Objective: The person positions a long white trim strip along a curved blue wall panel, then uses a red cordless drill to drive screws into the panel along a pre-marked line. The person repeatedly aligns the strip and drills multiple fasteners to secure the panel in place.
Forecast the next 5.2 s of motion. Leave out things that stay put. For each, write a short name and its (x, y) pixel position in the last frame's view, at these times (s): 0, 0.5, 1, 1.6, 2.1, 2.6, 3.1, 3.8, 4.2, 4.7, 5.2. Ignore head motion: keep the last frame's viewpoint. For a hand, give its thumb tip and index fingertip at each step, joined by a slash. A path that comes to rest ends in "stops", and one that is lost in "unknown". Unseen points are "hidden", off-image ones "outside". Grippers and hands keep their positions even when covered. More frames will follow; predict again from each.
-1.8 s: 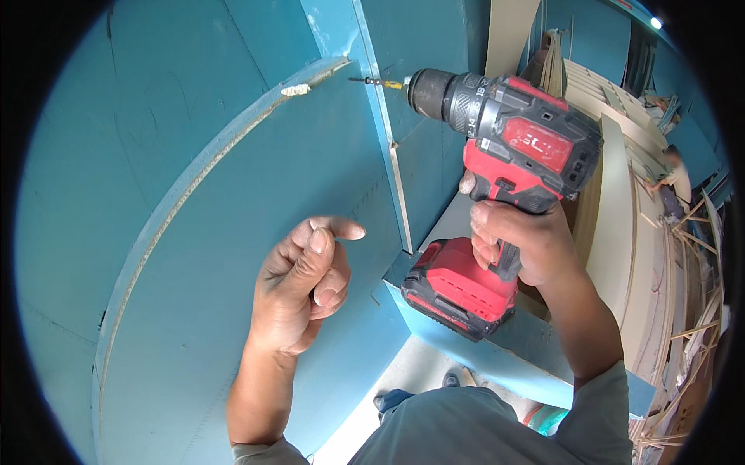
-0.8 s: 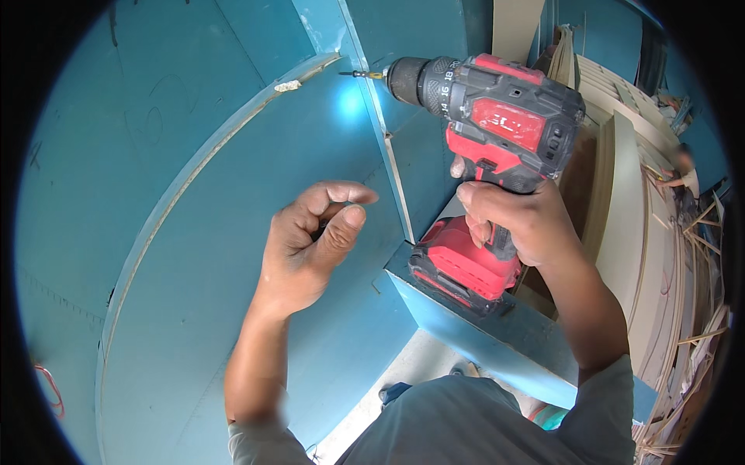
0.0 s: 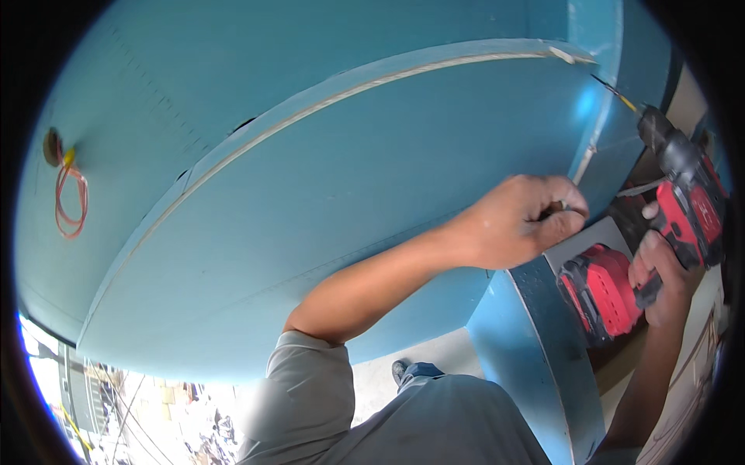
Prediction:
red cordless drill: (669, 221) (663, 208) (661, 206) (666, 203) (665, 196) (666, 196) (661, 199) (666, 290) (592, 365) (568, 356) (588, 310)
black screw: (598, 80) (589, 77) (580, 78) (587, 71) (581, 69) (582, 69) (580, 75) (581, 69) stops
black screw: hidden hidden hidden hidden hidden hidden hidden hidden (516, 206) (506, 179) (464, 114)
handful of black screws: (547, 214) (519, 217) (514, 225) (527, 227) hidden hidden hidden (503, 237) (512, 238) hidden hidden
left hand: (577, 222)/(576, 215) (560, 223)/(562, 214) (562, 229)/(561, 223) (574, 231)/(571, 226) (560, 233)/(555, 247) (552, 218)/(547, 266) (551, 225)/(555, 255) (525, 215)/(534, 225) (532, 189)/(540, 219) (513, 159)/(541, 191) (441, 115)/(484, 108)
right hand: (652, 232)/(651, 209) (636, 229)/(642, 213) (631, 228)/(637, 212) (637, 226)/(642, 210) (634, 219)/(639, 201) (636, 223)/(639, 197) (636, 220)/(637, 198) (632, 314)/(646, 271) (537, 393)/(554, 371) (533, 351)/(533, 337) (529, 347)/(531, 340)

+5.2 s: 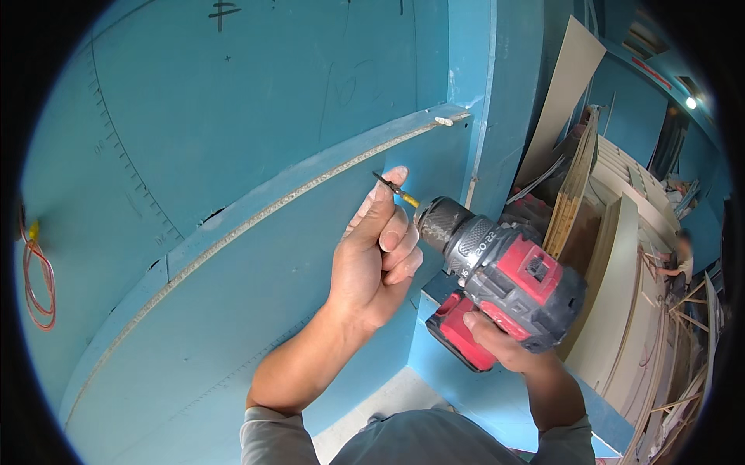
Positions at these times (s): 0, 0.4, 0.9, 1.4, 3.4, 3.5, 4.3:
red cordless drill: (503, 285) (513, 280) (519, 278) (522, 276) (542, 295) (544, 303) (482, 424)
left hand: (377, 186)/(403, 176) (378, 187)/(404, 179) (380, 241)/(409, 254) (349, 313)/(367, 316) (411, 395)/(421, 400) (409, 395)/(419, 399) (394, 404)/(402, 412)
right hand: (471, 326)/(470, 318) (479, 329)/(477, 312) (492, 314)/(495, 289) (492, 306)/(490, 299) (505, 327)/(503, 306) (509, 333)/(508, 315) (466, 447)/(467, 436)

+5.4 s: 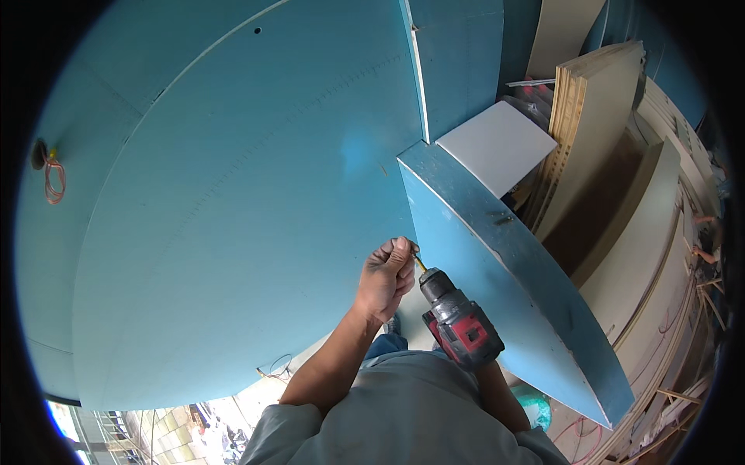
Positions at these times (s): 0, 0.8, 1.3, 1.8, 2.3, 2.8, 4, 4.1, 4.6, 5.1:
red cordless drill: (459, 323) (486, 327) (492, 322) (478, 304) (447, 272) (423, 231) (420, 230) (423, 228) (424, 227) (421, 219)
black screw: (411, 248) (449, 235) (459, 229) (439, 216) (416, 189) (393, 167) (384, 164) stops
left hand: (398, 239)/(412, 252) (388, 167)/(398, 175) (447, 175)/(446, 175) (395, 207)/(395, 216) (369, 195)/(370, 194) (375, 198)/(372, 195) (371, 200)/(372, 198) (371, 201)/(372, 199) (378, 203)/(372, 201) (380, 203)/(372, 201)
right hand: (437, 334)/(443, 323) (466, 347)/(462, 337) (468, 337)/(465, 336) (448, 323)/(451, 310) (424, 289)/(428, 276) (408, 247)/(414, 230) (405, 244)/(409, 232) (407, 242)/(410, 233) (408, 244)/(409, 232) (406, 237)/(405, 222)

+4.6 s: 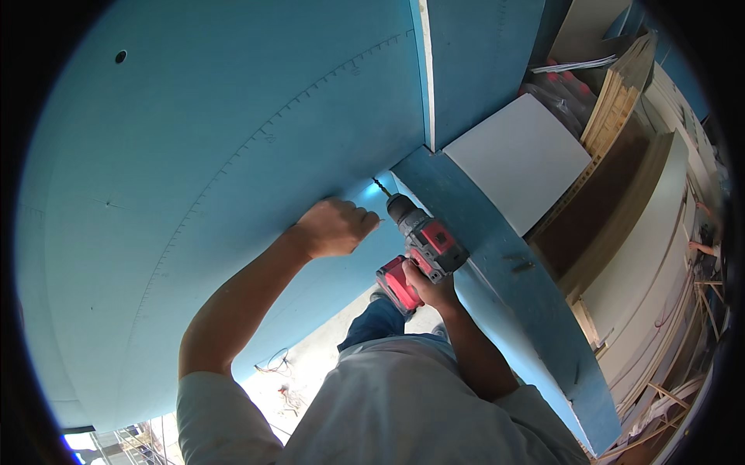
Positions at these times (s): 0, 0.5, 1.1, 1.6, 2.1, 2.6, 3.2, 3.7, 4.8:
red cordless drill: (424, 246) (420, 242) (444, 284) (498, 363) (502, 400) (500, 391) (439, 372) (393, 351) (368, 299)
black screw: hidden hidden hidden hidden hidden hidden (347, 358) (300, 327) (278, 260)
left hand: (369, 227)/(361, 225) (370, 228)/(360, 226) (381, 215)/(373, 212) (431, 313)/(423, 310) (504, 286)/(497, 282) (420, 279)/(424, 284) (350, 325)/(359, 322) (326, 291)/(333, 300) (324, 301)/(327, 310)
right hand: (405, 268)/(405, 253) (403, 262)/(401, 245) (429, 299)/(432, 283) (478, 374)/(481, 365) (486, 409)/(485, 401) (485, 396)/(487, 394) (428, 389)/(420, 386) (384, 367)/(376, 353) (357, 315)/(358, 306)

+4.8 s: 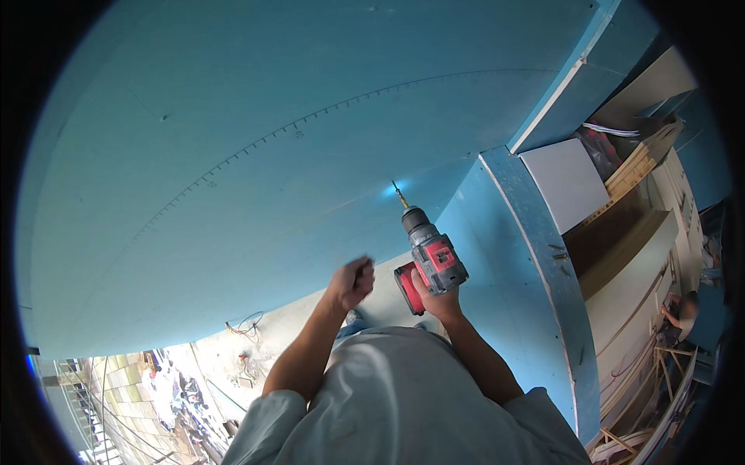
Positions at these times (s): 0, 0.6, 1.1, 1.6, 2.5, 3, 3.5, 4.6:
red cordless drill: (431, 258) (435, 247) (430, 240) (424, 229) (383, 314) (373, 293) (365, 293) (367, 288)
black screw: hidden hidden hidden hidden (339, 256) (326, 221) (318, 223) (333, 221)
left hand: (367, 257)/(369, 266) (362, 306)/(367, 310) (360, 306)/(373, 312) (365, 330)/(376, 334) (337, 248)/(341, 261) (321, 223)/(330, 229) (314, 227)/(324, 235) (314, 303)/(323, 311)
right hand: (414, 272)/(418, 263) (417, 262)/(419, 254) (421, 255)/(422, 238) (419, 248)/(423, 231) (375, 333)/(378, 314) (358, 305)/(359, 288) (352, 311)/(352, 297) (354, 302)/(358, 284)

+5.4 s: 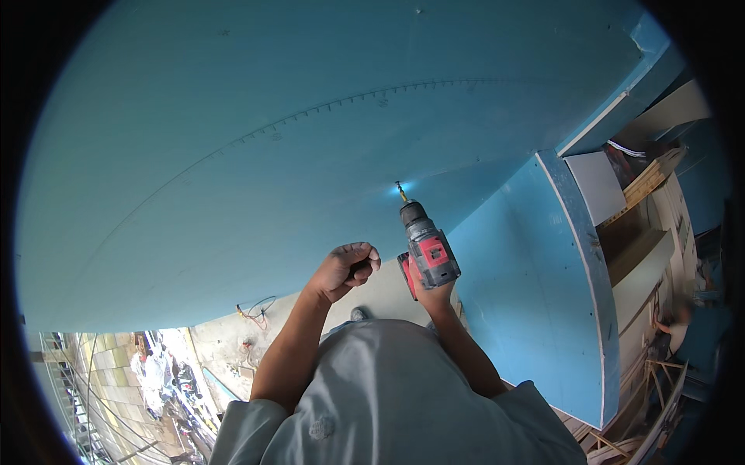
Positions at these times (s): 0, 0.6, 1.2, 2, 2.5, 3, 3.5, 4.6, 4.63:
red cordless drill: (427, 249) (425, 252) (467, 277) (491, 288) (486, 292) (478, 292) (466, 293) (433, 266) (433, 265)
black screw: (398, 184) (395, 185) (396, 183) (418, 206) (438, 241) (428, 241) (418, 240) (393, 199) (393, 198)
handful of black screws: hidden hidden (392, 210) (419, 228) (432, 261) (412, 260) (405, 258) hidden hidden
left hand: (366, 245)/(375, 256) (385, 195)/(398, 199) (392, 186)/(395, 185) (413, 207)/(425, 216) (435, 244)/(443, 254) (419, 243)/(428, 250) (411, 239)/(424, 246) (389, 199)/(402, 208) (389, 198)/(403, 207)
right hand: (409, 261)/(422, 241) (408, 266)/(411, 249) (450, 289)/(461, 273) (479, 306)/(485, 290) (472, 309)/(480, 296) (464, 310)/(471, 295) (453, 313)/(461, 296) (417, 283)/(420, 263) (417, 283)/(420, 263)

